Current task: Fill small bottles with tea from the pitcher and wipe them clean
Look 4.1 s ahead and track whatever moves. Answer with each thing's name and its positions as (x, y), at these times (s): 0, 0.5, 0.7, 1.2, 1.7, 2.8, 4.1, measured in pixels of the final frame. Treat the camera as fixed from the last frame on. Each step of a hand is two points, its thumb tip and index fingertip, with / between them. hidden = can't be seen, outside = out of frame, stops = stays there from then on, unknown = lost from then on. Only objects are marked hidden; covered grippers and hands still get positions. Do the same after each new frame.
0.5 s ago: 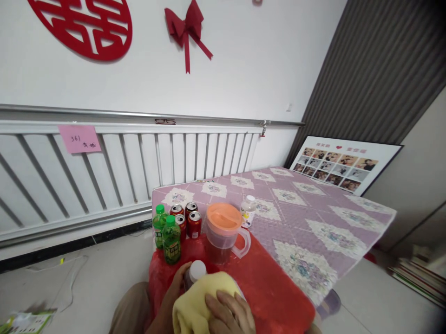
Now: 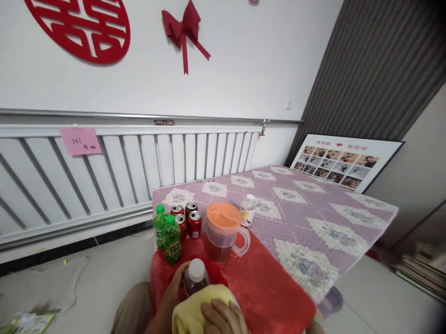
folded yellow cloth: hidden (242, 294) (222, 292) (224, 303) (219, 297) (217, 297) (216, 305)

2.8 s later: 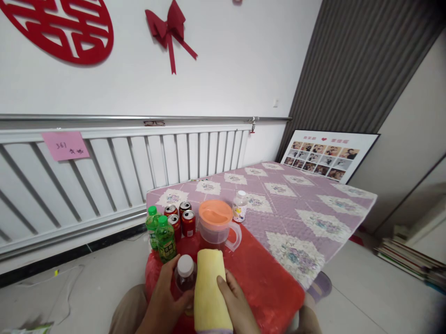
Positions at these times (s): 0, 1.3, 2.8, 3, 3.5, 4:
folded yellow cloth: (211, 290) (210, 298) (210, 298) (211, 290) (208, 300) (210, 294)
left hand: (186, 288)/(185, 259) (182, 298)/(188, 259) (185, 294)/(181, 257) (182, 298)/(184, 262) (179, 298)/(184, 260) (188, 293)/(182, 262)
right hand: (216, 273)/(211, 266) (215, 285)/(216, 272) (213, 287)/(214, 271) (216, 276)/(215, 260) (210, 293)/(211, 274) (214, 285)/(214, 266)

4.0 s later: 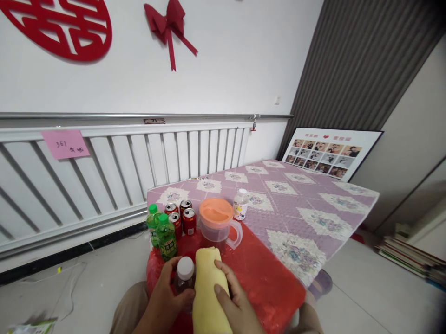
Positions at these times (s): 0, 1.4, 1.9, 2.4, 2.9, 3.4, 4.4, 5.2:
folded yellow cloth: (210, 291) (213, 294) (209, 300) (213, 295) (209, 292) (210, 300) (211, 294) (210, 293)
right hand: (215, 283)/(215, 264) (216, 285)/(214, 264) (212, 295)/(211, 275) (218, 289)/(216, 266) (208, 290)/(207, 264) (214, 306)/(210, 276) (214, 289)/(213, 264) (215, 287)/(213, 263)

